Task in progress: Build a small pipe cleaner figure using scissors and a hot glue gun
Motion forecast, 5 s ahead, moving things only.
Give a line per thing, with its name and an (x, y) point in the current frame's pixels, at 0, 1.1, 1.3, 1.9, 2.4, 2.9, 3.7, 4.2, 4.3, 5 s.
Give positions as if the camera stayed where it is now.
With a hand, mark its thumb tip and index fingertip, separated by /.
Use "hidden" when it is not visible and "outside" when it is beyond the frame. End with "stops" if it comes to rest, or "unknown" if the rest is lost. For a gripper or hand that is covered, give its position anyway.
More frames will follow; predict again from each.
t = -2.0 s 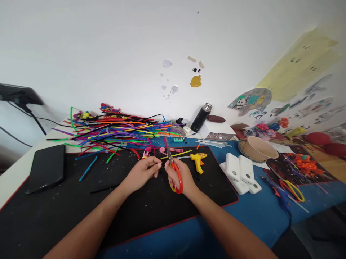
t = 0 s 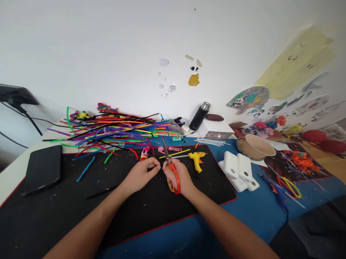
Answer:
scissors with red and yellow handles: (170, 168) (171, 169) (176, 170) (182, 172) (170, 182) (167, 182) stops
long black pipe cleaner: (114, 189) (113, 189) (112, 189) (113, 189) (106, 193) (108, 192) (119, 169) stops
left hand: (162, 167)/(159, 170) (159, 168)/(157, 170) (159, 167)/(156, 170) (159, 167)/(156, 169) (153, 157)/(149, 162) (154, 160)/(152, 164) (152, 164)/(152, 169) stops
right hand: (160, 166)/(163, 167) (161, 167)/(164, 169) (167, 169)/(170, 171) (173, 169)/(174, 173) (167, 185)/(160, 185) (156, 180)/(157, 184) (152, 183)/(158, 185) (152, 184)/(158, 187) stops

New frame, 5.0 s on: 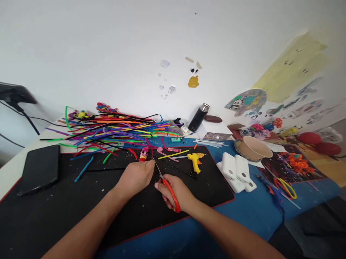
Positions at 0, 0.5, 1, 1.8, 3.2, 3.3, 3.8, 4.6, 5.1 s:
scissors with red and yellow handles: (165, 183) (165, 184) (164, 185) (179, 170) (184, 184) (185, 183) (181, 182) (186, 184) (185, 187)
long black pipe cleaner: (120, 169) (121, 169) (122, 170) (115, 168) (120, 151) stops
left hand: (151, 166)/(150, 172) (151, 169)/(151, 173) (151, 171)/(152, 174) (149, 160)/(151, 157) (157, 170)/(157, 173) (158, 169)/(158, 172) (153, 160)/(154, 162) (155, 161)/(156, 165) (156, 162)/(155, 165)
right hand: (153, 184)/(159, 189) (156, 188)/(160, 190) (154, 192)/(159, 192) (172, 167)/(170, 174) (177, 186)/(181, 183) (176, 185)/(179, 183) (174, 186)/(177, 183) (182, 188)/(185, 182) (183, 191)/(183, 185)

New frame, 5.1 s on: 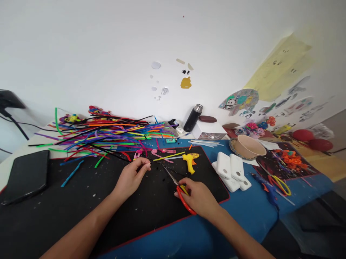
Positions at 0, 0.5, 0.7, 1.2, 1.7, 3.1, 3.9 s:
right hand: (177, 192)/(178, 187) (180, 188)/(182, 183) (179, 187)/(182, 181) (182, 188)/(181, 183) (159, 170)/(158, 172) (158, 161)/(161, 170) (166, 152)/(166, 151)

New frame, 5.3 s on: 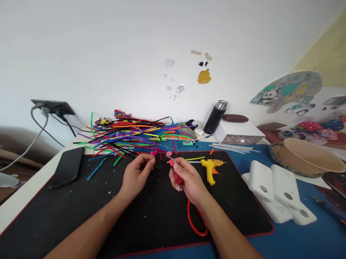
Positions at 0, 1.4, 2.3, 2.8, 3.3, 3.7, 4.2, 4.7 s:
pink lighter: (176, 173) (169, 175) (170, 177) (169, 176) (169, 175) (169, 175) (169, 175) (172, 173)
tiny black pipe cleaner piece: (156, 159) (163, 166) (164, 169) (164, 171) (165, 171) (165, 171) (164, 174) (162, 167)
left hand: (155, 159)/(154, 161) (158, 167)/(160, 168) (165, 168)/(162, 171) (165, 170)/(162, 172) (163, 170)/(163, 174) (165, 171)/(163, 174) (165, 173)/(161, 175) (164, 167)/(158, 171)
right hand: (174, 163)/(173, 167) (162, 175)/(174, 187) (163, 176)/(171, 187) (164, 176)/(170, 186) (164, 176)/(171, 185) (163, 176)/(171, 186) (163, 175)/(172, 185) (165, 172)/(174, 179)

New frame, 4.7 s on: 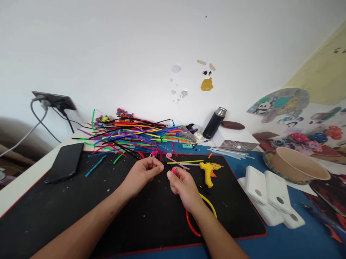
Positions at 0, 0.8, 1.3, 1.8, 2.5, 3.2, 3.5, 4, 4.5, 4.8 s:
pink lighter: (175, 173) (178, 169) (176, 170) (177, 169) (178, 168) (174, 171) (181, 166) stops
tiny black pipe cleaner piece: (164, 167) (167, 170) (168, 171) (168, 170) (165, 167) (167, 171) (169, 176) hidden hidden hidden
left hand: (167, 166)/(160, 170) (167, 171)/(164, 173) (168, 171)/(165, 174) (168, 170)/(166, 170) (166, 166)/(164, 168) (168, 170)/(165, 172) (169, 177)/(167, 180) (161, 180)/(166, 182) (161, 179)/(165, 181) (162, 178)/(166, 179)
right hand: (168, 171)/(174, 179) (170, 168)/(174, 173) (168, 170)/(172, 176) (169, 169)/(173, 175) (170, 168)/(169, 172) (166, 172)/(169, 176) (173, 166)/(174, 171) stops

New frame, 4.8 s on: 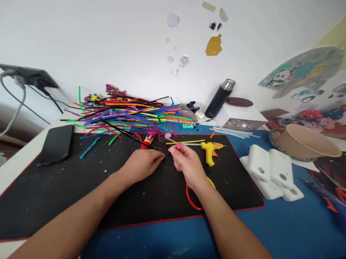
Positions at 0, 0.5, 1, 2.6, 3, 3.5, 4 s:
pink lighter: (179, 147) (183, 145) (187, 143) hidden (176, 151) stops
left hand: (161, 158)/(165, 159) (163, 155)/(165, 156) (159, 152)/(163, 151) (162, 152)/(162, 155) stops
right hand: (169, 148)/(172, 151) (174, 145)/(176, 149) (179, 141)/(179, 146) unknown

